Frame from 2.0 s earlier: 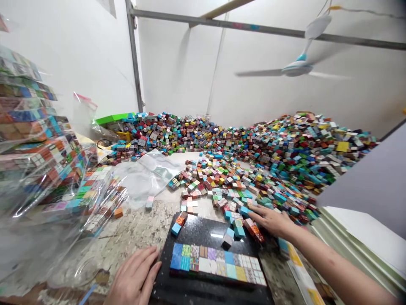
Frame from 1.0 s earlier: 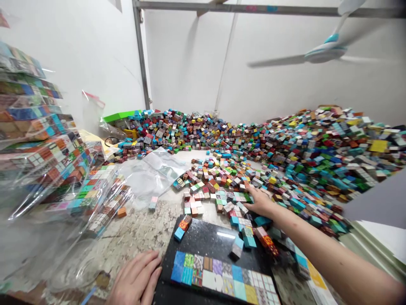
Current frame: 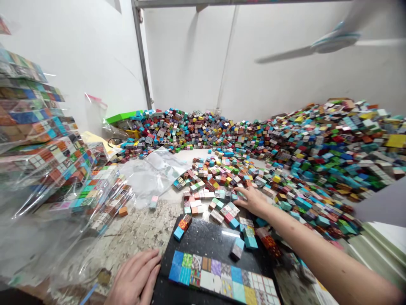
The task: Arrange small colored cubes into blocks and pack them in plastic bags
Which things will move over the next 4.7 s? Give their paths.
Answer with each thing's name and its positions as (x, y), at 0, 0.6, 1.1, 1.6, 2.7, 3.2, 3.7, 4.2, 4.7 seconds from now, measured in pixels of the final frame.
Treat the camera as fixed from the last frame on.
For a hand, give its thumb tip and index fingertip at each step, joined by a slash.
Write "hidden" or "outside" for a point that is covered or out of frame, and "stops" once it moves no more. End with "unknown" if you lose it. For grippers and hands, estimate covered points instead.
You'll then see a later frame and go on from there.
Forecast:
pastel and green cube cluster: (241, 196) (207, 250) (174, 285) (184, 277) (193, 280) stops
blue cube cluster: hidden hidden hidden hidden (251, 193) (233, 275) (223, 269) (224, 272) (223, 273)
left hand: (158, 275)/(161, 258) (155, 271)/(162, 258) (174, 298)/(170, 250) (178, 297)/(173, 251) (161, 281)/(163, 255) outside/(197, 268) outside/(207, 271) (195, 304)/(207, 272) (152, 285)/(150, 254)
right hand: (235, 200)/(234, 190) (211, 258)/(206, 228) (190, 289)/(184, 240) (201, 283)/(196, 253) (245, 196)/(250, 187) (223, 289)/(223, 260) (226, 287)/(220, 260) (225, 293)/(221, 253) (266, 236)/(268, 221)

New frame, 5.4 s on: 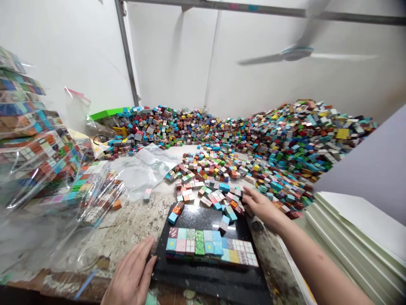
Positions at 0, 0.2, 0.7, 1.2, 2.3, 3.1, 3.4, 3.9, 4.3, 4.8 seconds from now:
gray and brown cube cluster: hidden hidden (249, 201) (245, 199) (256, 192) (238, 249) stops
single dark cube: hidden (255, 228) (255, 228) (255, 228) (255, 228) (255, 228) (255, 228) (255, 228) (255, 228) (274, 258)
left hand: (153, 264)/(154, 241) (152, 265)/(154, 242) (152, 265)/(157, 244) (152, 265)/(157, 245) (152, 263)/(156, 244) (216, 262)/(220, 235) (214, 261)/(225, 241) (209, 260)/(231, 247) stops
right hand: (246, 195)/(243, 188) (262, 201)/(257, 196) (254, 205)/(250, 194) (245, 201)/(247, 195) (254, 197)/(257, 190) (247, 259)/(237, 236) (243, 264)/(235, 233) outside/(256, 273) (275, 249)/(266, 234) (279, 266)/(273, 254)

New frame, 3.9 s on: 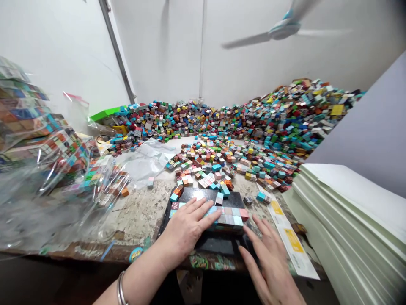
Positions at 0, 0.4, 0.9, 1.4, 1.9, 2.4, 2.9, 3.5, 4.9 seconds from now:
single dark cube: (247, 201) (247, 201) (259, 218) (248, 223) hidden hidden hidden hidden hidden
left hand: (205, 224)/(222, 212) (205, 223)/(222, 212) (206, 223)/(222, 213) (205, 223)/(222, 212) (214, 234)/(222, 212) (169, 222)/(165, 202) (177, 227)/(173, 203) (193, 231)/(189, 202) (153, 230)/(156, 217)
right hand: (246, 252)/(243, 229) (263, 214)/(256, 204) (263, 223)/(259, 216) (255, 229)/(251, 223) (229, 233)/(230, 207) (249, 221)/(252, 202) (244, 218)/(246, 205) (234, 219)/(228, 199) (194, 160)/(200, 161)

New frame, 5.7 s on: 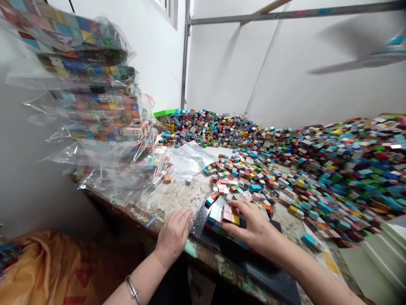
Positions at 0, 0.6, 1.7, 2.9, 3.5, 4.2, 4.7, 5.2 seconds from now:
white and orange cube cluster: hidden hidden (223, 180) (246, 195) (252, 228) (242, 222) (239, 221) (233, 213)
left hand: (187, 221)/(194, 211) (187, 222)/(194, 211) (187, 222)/(194, 212) (186, 222)/(195, 213) (188, 222)/(195, 215) (198, 222)/(202, 205) (216, 222)/(216, 199) (227, 234)/(235, 210)
right hand: (227, 219)/(227, 207) (224, 213)/(226, 198) (224, 182)/(224, 176) (251, 204)/(249, 185) (262, 247)/(250, 208) (248, 230)/(242, 211) (245, 230)/(240, 211) (238, 234)/(236, 211)

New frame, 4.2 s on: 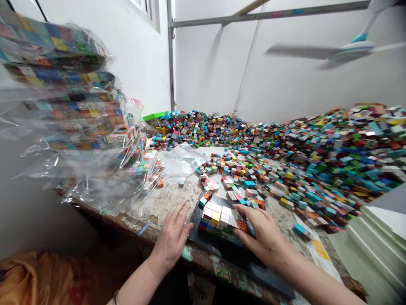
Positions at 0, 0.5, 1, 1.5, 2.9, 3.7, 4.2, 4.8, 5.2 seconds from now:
white and orange cube cluster: (233, 219) (231, 219) (224, 211) (233, 220) stops
pink and maroon cube cluster: hidden hidden hidden (229, 184) (246, 187) (258, 261) (319, 269) (299, 261) (294, 259)
short orange cube piece: hidden hidden hidden hidden hidden (254, 248) (181, 207) (180, 202) (178, 202)
left hand: (191, 225)/(193, 206) (208, 222)/(207, 199) (219, 233)/(224, 208) (222, 235)/(226, 211) (219, 230)/(227, 212) (252, 251)/(261, 240) (182, 209)/(180, 202) (179, 200)/(179, 197) (185, 200)/(184, 190)
right hand: (240, 227)/(234, 208) (237, 227)/(232, 209) (231, 232)/(227, 209) (228, 186)/(227, 186) (242, 191)/(241, 177) (266, 274)/(262, 241) (310, 271)/(310, 251) (299, 268)/(299, 241) (299, 267)/(295, 249)

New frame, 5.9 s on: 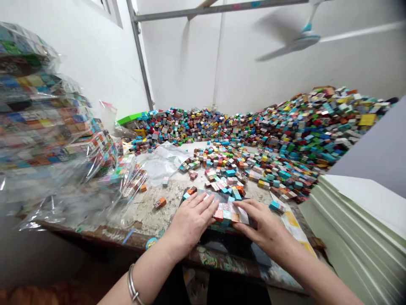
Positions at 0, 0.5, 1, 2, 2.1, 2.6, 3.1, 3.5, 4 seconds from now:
brown and pink cube cluster: hidden hidden hidden (274, 190) (277, 190) (275, 191) (275, 193) (281, 236) (282, 239)
left hand: (214, 218)/(220, 202) (210, 218)/(226, 207) (211, 217)/(225, 205) (160, 235)/(163, 218) (160, 236)/(163, 219) (166, 229)/(166, 216) (165, 229)/(167, 217) (166, 233)/(167, 219) (281, 292)/(296, 267)
right hand: (237, 220)/(232, 204) (239, 227)/(231, 206) (252, 220)/(246, 199) (270, 193)/(279, 190) (274, 195)/(281, 190) (269, 192)/(280, 193) (270, 198)/(278, 186) (283, 248)/(287, 224) (293, 253)/(291, 231)

